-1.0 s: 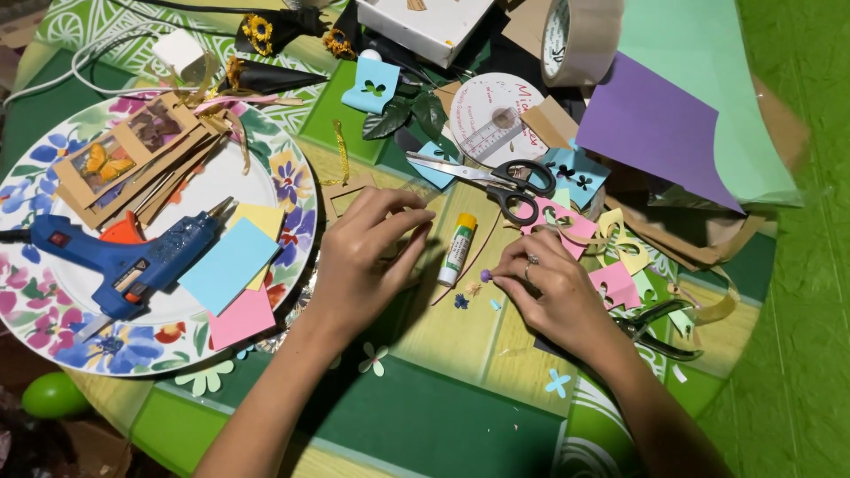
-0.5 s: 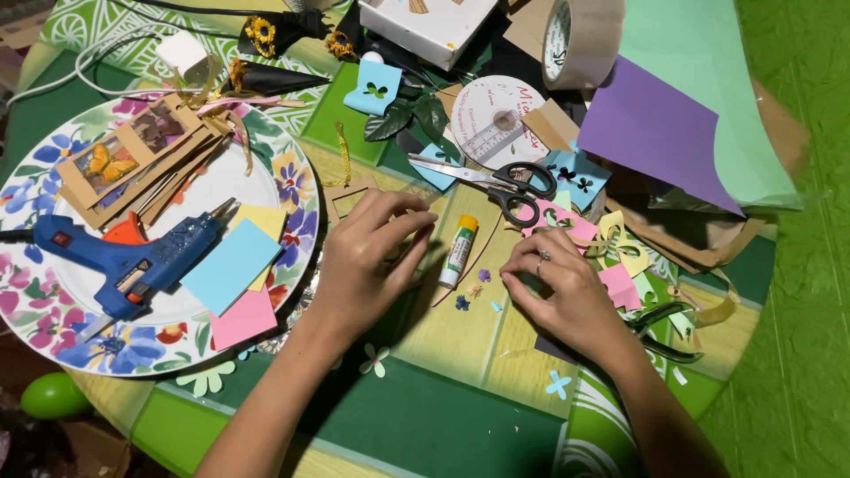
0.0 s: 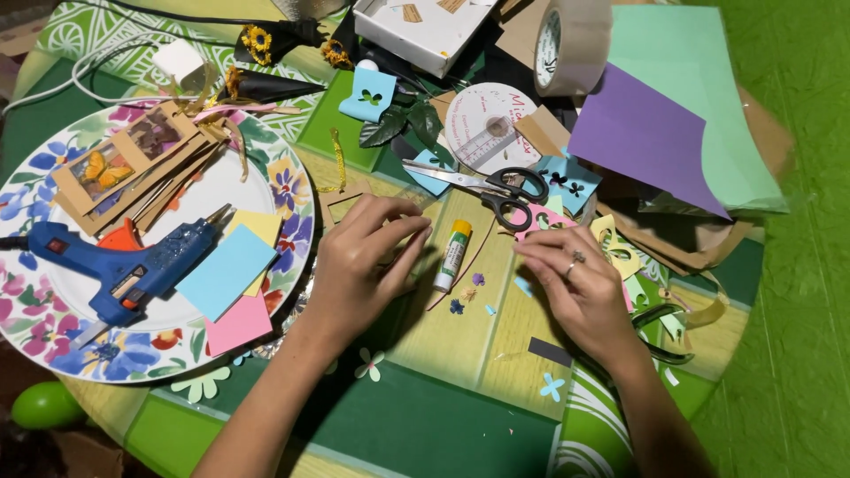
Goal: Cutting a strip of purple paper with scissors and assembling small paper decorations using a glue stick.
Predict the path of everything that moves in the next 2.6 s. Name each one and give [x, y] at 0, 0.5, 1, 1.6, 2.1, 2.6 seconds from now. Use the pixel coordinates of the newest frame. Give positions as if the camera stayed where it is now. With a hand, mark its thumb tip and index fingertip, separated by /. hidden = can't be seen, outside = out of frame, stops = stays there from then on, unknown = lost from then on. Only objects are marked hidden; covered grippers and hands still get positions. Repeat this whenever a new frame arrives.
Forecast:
purple paper sheet: [640, 135] [640, 135] [640, 135] [661, 107] [682, 93] [704, 97]
right hand: [530, 257]/[516, 252] [780, 196]/[773, 172] [714, 153]/[733, 151] [686, 144]/[699, 143] [670, 147]/[714, 137] [724, 142]/[748, 132]

